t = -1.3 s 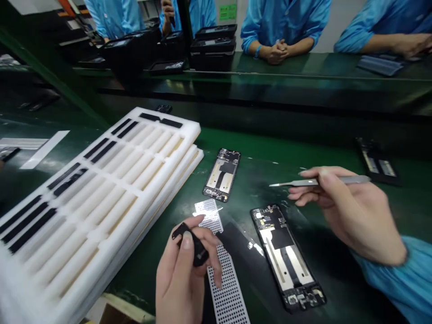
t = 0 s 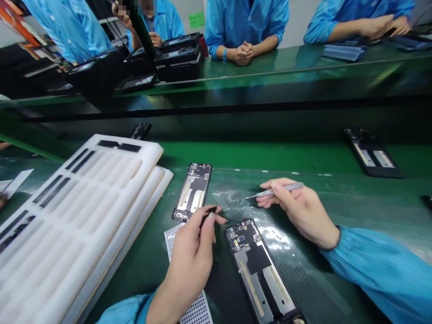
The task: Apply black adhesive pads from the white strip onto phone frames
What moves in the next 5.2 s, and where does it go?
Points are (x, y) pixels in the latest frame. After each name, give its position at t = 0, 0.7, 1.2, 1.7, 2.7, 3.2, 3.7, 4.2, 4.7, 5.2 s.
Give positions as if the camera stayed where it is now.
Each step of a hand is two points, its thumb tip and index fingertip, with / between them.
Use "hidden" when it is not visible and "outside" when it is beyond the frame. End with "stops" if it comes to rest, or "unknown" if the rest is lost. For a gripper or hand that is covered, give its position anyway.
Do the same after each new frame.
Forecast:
metal tweezers: (275, 191) (286, 254) (299, 269) outside outside outside outside outside outside hidden
small black plastic phone part: (209, 215) (231, 261) (234, 264) (214, 262) outside outside outside outside hidden hidden
left hand: (214, 220)/(222, 211) (239, 261)/(261, 277) (240, 265)/(263, 270) (216, 268)/(237, 262) outside outside outside outside outside outside
right hand: (272, 186)/(261, 195) (276, 245)/(261, 249) (285, 260)/(268, 263) unknown

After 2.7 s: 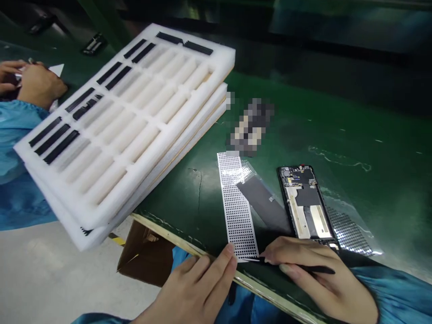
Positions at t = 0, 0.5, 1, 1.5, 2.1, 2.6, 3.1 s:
metal tweezers: (296, 265) (314, 268) (323, 267) (339, 264) (284, 266) hidden hidden
small black plastic phone part: (232, 292) (251, 261) (256, 254) (231, 240) hidden hidden hidden
left hand: (218, 286)/(239, 262) (258, 269)/(268, 245) (265, 266)/(275, 238) (227, 245)/(236, 216) (208, 282)/(236, 265) (215, 286)/(236, 267) (216, 286)/(237, 266)
right hand: (286, 266)/(271, 267) (309, 263)/(289, 256) (311, 268)/(294, 251) (322, 259)/(301, 242) (277, 272)/(257, 265) (268, 284)/(252, 288) (264, 261)/(250, 269)

